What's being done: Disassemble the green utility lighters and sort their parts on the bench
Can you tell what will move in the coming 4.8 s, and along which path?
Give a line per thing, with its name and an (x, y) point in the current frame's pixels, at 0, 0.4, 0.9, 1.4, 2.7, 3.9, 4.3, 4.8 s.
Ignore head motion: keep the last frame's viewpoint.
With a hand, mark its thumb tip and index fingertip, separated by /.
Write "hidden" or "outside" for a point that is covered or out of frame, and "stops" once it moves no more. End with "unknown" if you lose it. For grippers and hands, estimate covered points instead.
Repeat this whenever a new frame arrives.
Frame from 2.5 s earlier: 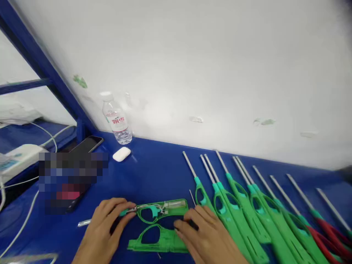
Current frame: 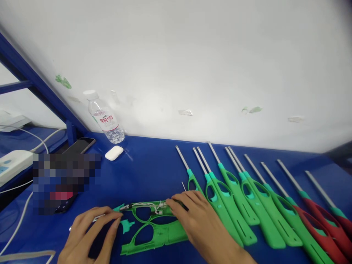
clear fuel tank: (167, 205) (168, 206) (169, 205) (168, 205) (168, 205) (169, 204) (175, 201) (189, 187)
left hand: (118, 221)/(121, 211) (129, 210)/(133, 199) (132, 209)/(135, 197) (129, 208)/(133, 201) (132, 209)/(137, 203) (132, 211)/(138, 203) (131, 212)/(137, 206) (131, 211)/(136, 206)
right hand: (185, 212)/(166, 202) (181, 212)/(168, 202) (187, 214)/(169, 203) (183, 213)/(170, 203) (189, 215)/(170, 204) (192, 215)/(172, 205) (202, 210)/(176, 198) (218, 195)/(193, 183)

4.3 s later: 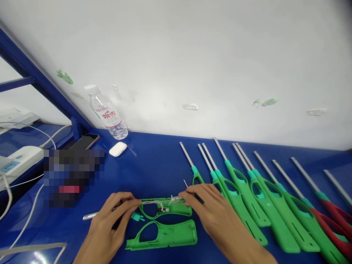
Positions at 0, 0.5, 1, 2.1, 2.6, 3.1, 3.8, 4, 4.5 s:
green lighter casing half (base): (164, 207) (164, 205) (164, 198) (163, 198) (163, 198) (163, 199) (163, 198) (164, 198) (167, 189)
clear fuel tank: (179, 199) (194, 185) (177, 209) (172, 216) stops
metal nozzle tube with wires: (125, 207) (123, 208) (124, 205) (123, 205) (123, 205) (122, 204) (113, 204) (111, 204) (108, 197)
left hand: (134, 209)/(141, 202) (134, 208)/(140, 202) (133, 207)/(138, 193) unknown
right hand: (207, 209)/(180, 196) (225, 194)/(198, 181) (191, 213)/(178, 206) (188, 216)/(172, 215) (187, 212)/(176, 207) (179, 217)/(173, 197) (179, 218)/(173, 197) (180, 217)/(174, 197) (180, 221)/(175, 200)

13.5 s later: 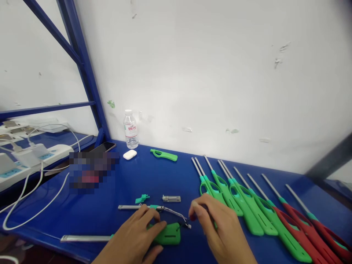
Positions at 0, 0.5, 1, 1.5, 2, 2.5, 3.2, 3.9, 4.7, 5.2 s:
small screwdriver with clear and red handle: (193, 217) (191, 219) (190, 215) (184, 219) (188, 220) (190, 216) (186, 215) (187, 212) (188, 211) (189, 217)
left hand: (153, 245)/(168, 226) (152, 255)/(166, 233) (153, 252)/(166, 230) (151, 254)/(167, 231) (150, 253)/(168, 230) (152, 254)/(167, 234) (152, 253)/(167, 234) (151, 252)/(167, 231) (151, 254)/(166, 234) (150, 254)/(165, 235)
right hand: (196, 204)/(192, 220) (192, 212)/(187, 225) (183, 217)/(184, 216) (187, 213)/(177, 212) (182, 219)/(177, 223) (184, 213)/(181, 216) (188, 207)/(182, 210) (192, 201)/(184, 203) (194, 198)/(187, 197) (193, 202)/(187, 210)

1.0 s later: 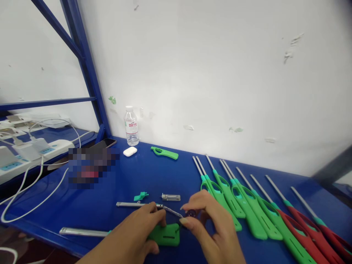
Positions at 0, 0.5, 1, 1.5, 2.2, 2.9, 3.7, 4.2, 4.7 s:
small screwdriver with clear and red handle: (190, 215) (183, 219) (187, 220) (190, 216) (185, 215) (186, 212) (187, 210) (188, 217) (188, 210)
right hand: (182, 216)/(182, 216) (186, 213)/(176, 212) (181, 219)/(176, 223) (183, 213)/(180, 216) (188, 206)/(181, 209) (192, 201)/(183, 202) (195, 197)/(187, 196) (192, 202)/(186, 209) (195, 198)/(187, 196)

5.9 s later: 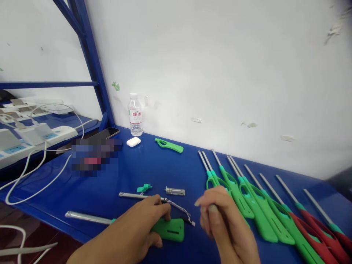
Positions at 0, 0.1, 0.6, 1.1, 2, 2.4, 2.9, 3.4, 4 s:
right hand: (206, 204)/(193, 205) (194, 205)/(189, 204) (189, 218)/(182, 222) (191, 224)/(182, 229) (193, 220)/(186, 227) (192, 224)/(185, 229) (190, 220)/(185, 226) (190, 214)/(186, 222) (190, 199)/(186, 198)

